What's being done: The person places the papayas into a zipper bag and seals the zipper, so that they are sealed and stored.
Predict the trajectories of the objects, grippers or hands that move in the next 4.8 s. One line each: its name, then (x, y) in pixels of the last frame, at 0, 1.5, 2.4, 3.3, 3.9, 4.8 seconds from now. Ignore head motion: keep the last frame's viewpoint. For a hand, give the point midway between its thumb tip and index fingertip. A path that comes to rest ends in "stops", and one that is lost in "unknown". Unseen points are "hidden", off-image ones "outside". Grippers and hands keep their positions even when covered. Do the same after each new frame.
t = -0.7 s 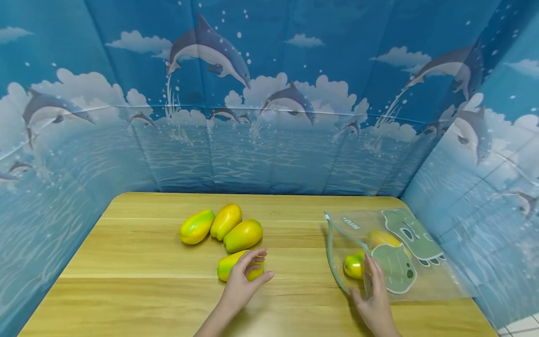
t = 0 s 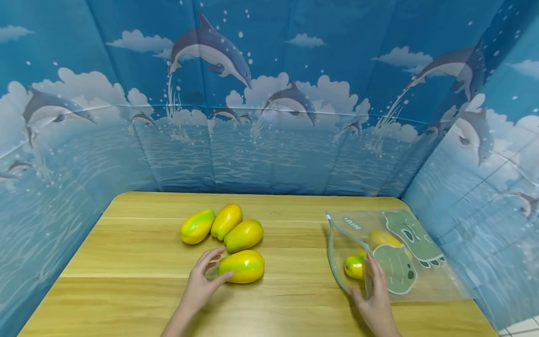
yellow-green papaya: (242, 267) (242, 267) (257, 264) (297, 253) (316, 255) (330, 260)
left hand: (238, 260) (237, 268) (252, 264) (294, 253) (313, 255) (326, 259)

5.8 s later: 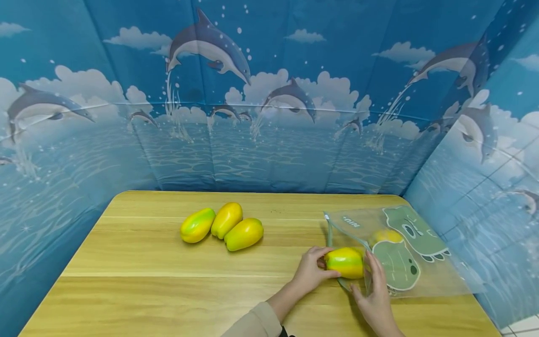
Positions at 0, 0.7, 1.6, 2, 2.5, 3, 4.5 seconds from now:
yellow-green papaya: (346, 263) (353, 263) stops
left hand: (347, 261) (352, 260) (358, 259) (359, 259) (360, 259) (344, 251) (253, 238)

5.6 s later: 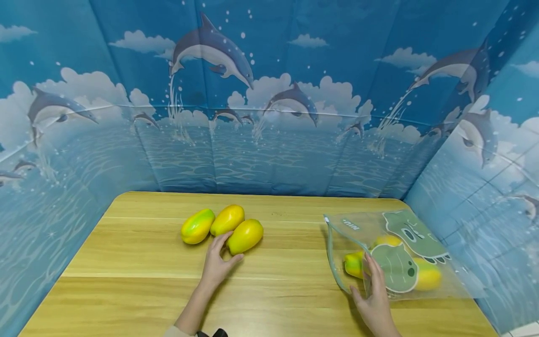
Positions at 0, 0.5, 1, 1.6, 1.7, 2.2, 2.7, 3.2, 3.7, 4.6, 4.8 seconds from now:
yellow-green papaya: (246, 236) (246, 237) (247, 237) (266, 236) (271, 237) (297, 244) (315, 255) (326, 263) (332, 265) (343, 265) (345, 265)
left hand: (247, 243) (250, 241) (251, 239) (269, 238) (274, 238) (298, 245) (319, 256) (329, 263) (336, 264) (348, 264) (351, 264)

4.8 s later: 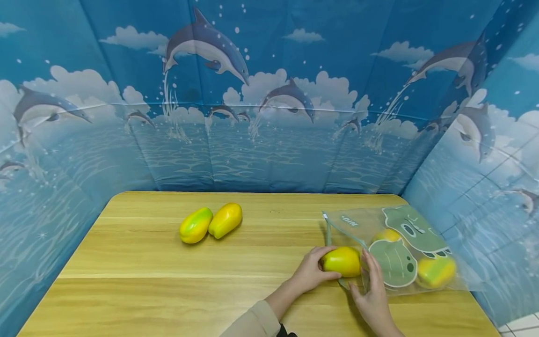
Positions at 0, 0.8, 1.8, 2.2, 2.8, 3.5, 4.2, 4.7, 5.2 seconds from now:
yellow-green papaya: (343, 261) (347, 260) (351, 257) stops
left hand: (349, 261) (353, 259) (353, 257) (356, 257) (359, 256) (362, 256) (361, 258) stops

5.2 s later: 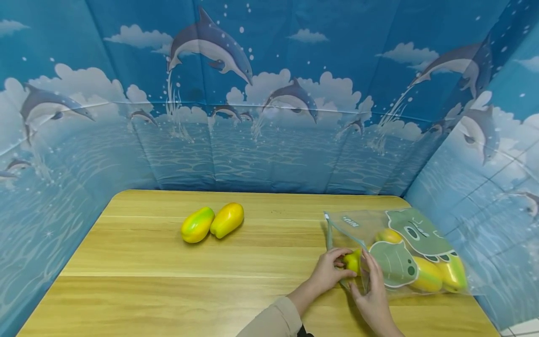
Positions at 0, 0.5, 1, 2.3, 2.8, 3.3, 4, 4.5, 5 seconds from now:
yellow-green papaya: (198, 226) (198, 226) (198, 226) (197, 225) (196, 224) (192, 220) (227, 214) (262, 224) (295, 238)
left hand: (363, 262) (331, 247) (267, 231) (204, 228) (202, 228) (197, 225) (230, 221) (265, 229) (300, 240)

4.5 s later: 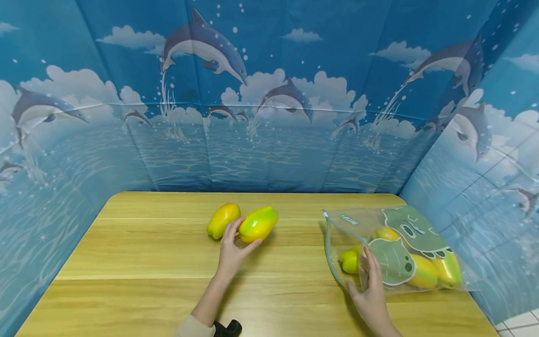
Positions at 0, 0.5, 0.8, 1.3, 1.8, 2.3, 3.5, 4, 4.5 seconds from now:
yellow-green papaya: (259, 224) (291, 238) (306, 241) (321, 242) (330, 244) (336, 246) (347, 241) (350, 239) (351, 238)
left hand: (261, 229) (296, 239) (309, 240) (324, 243) (334, 244) (342, 245) (344, 240) stops

